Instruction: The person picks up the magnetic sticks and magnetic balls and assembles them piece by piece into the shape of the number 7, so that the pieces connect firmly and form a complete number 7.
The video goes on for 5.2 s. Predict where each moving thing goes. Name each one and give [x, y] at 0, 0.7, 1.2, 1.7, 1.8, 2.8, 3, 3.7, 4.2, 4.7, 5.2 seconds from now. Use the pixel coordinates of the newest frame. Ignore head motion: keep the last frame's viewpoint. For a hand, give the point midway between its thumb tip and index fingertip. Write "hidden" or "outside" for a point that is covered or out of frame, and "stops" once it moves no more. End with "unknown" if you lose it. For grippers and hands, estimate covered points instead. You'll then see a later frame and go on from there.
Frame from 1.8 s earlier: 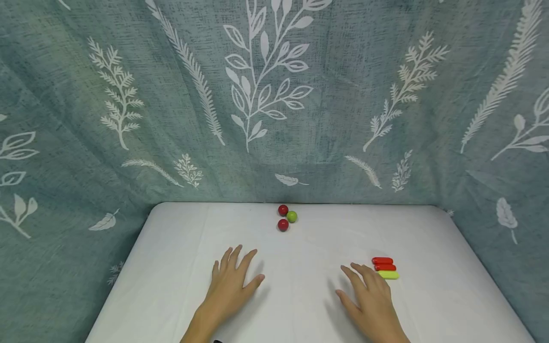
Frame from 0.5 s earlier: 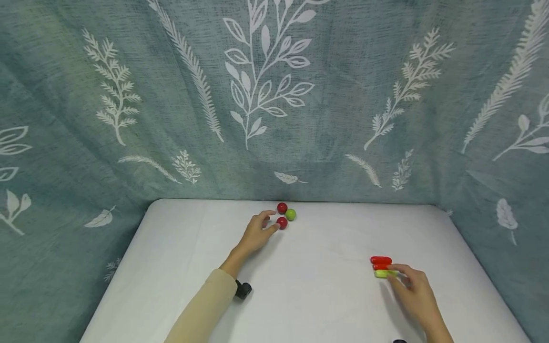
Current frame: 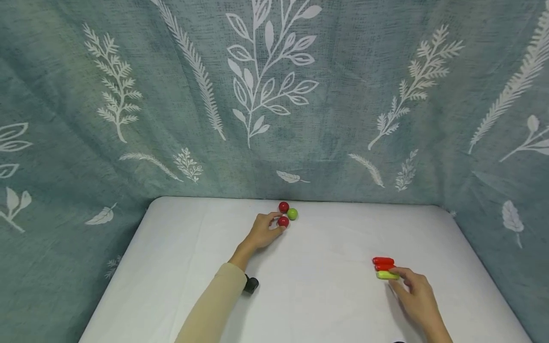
red magnetic ball: [283, 222] [283, 222] [283, 222] [277, 223] [273, 226] [254, 270] stops
yellow-green magnetic stick: [388, 275] [389, 277] [389, 279] [383, 276] [375, 273] [308, 267] [297, 269] [276, 273] [273, 273] stops
left hand: [290, 219] [290, 218] [290, 218] [284, 220] [280, 223] [263, 265] stops
right hand: [392, 272] [392, 274] [393, 276] [385, 273] [377, 271] [313, 265] [303, 266] [282, 270] stops

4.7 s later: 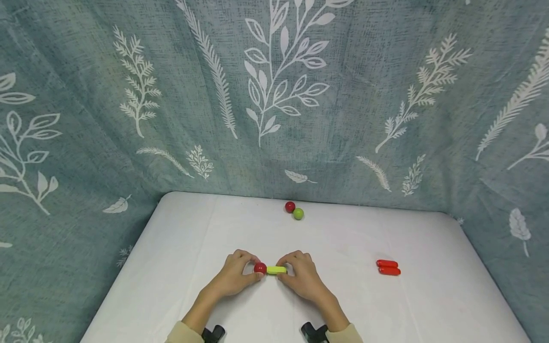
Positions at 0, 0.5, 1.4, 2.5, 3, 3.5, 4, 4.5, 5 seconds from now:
green magnetic ball: [298, 213] [298, 213] [298, 213] [299, 213] [299, 213] [302, 214] [307, 231] [302, 257] [296, 270]
right hand: [283, 267] [283, 268] [301, 236] [306, 211] [306, 212] [308, 213] [312, 229] [308, 254] [302, 266]

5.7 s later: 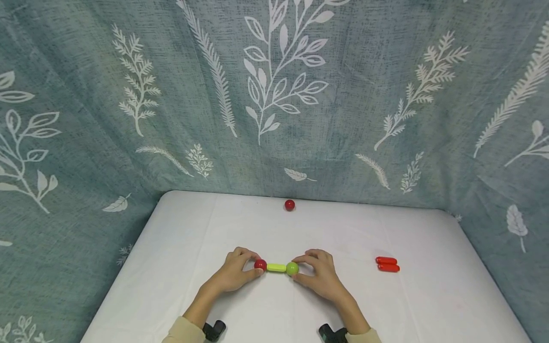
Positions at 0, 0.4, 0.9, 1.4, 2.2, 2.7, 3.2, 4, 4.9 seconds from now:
red magnetic stick: [389, 268] [389, 268] [389, 268] [389, 268] [389, 268] [389, 268] [388, 268] [390, 271] [352, 277]
right hand: [299, 266] [299, 266] [299, 265] [319, 258] [375, 256] [382, 257] [385, 261] [390, 267] [353, 274]

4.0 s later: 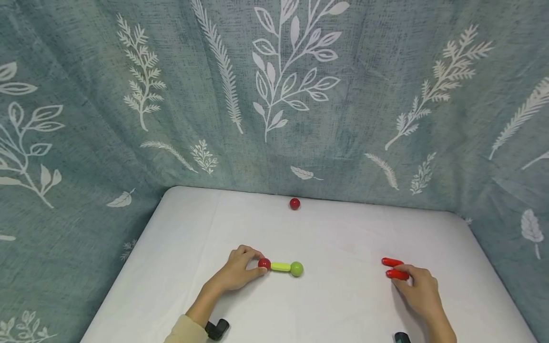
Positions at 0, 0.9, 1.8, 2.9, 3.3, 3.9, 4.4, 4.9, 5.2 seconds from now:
red magnetic stick: [397, 274] [358, 280] [302, 292] [273, 308] stops
right hand: [396, 270] [359, 276] [304, 290] [276, 304] [276, 305] [291, 292] [333, 272] [374, 260] [393, 254]

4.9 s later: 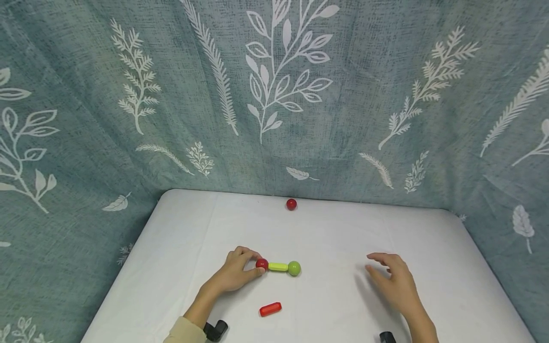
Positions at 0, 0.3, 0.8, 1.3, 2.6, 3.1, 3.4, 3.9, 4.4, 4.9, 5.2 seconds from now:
red magnetic stick: [389, 260] [389, 260] [389, 260] [389, 259] [364, 262] [351, 264] [344, 264] [332, 268] [315, 274] [298, 283] [292, 286]
right hand: [370, 258] [388, 252] [391, 253] [389, 255] [363, 257] [352, 260] [347, 260] [337, 264] [320, 271] [304, 281] [299, 283]

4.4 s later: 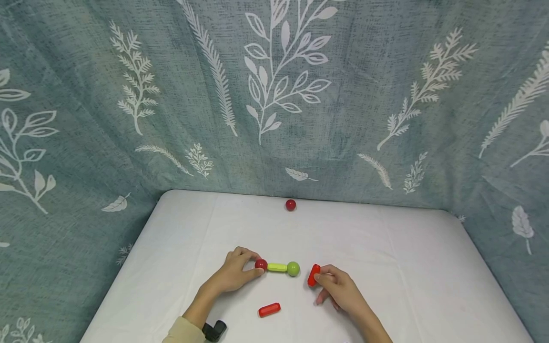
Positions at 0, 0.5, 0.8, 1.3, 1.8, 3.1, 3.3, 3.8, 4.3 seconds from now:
red magnetic stick: [314, 275] [297, 284] [291, 287] stops
left hand: [269, 262] [269, 262] [270, 262] [270, 263] [270, 263] [267, 264] [273, 280] [281, 302] [281, 307]
right hand: [319, 272] [303, 282] [298, 284] stops

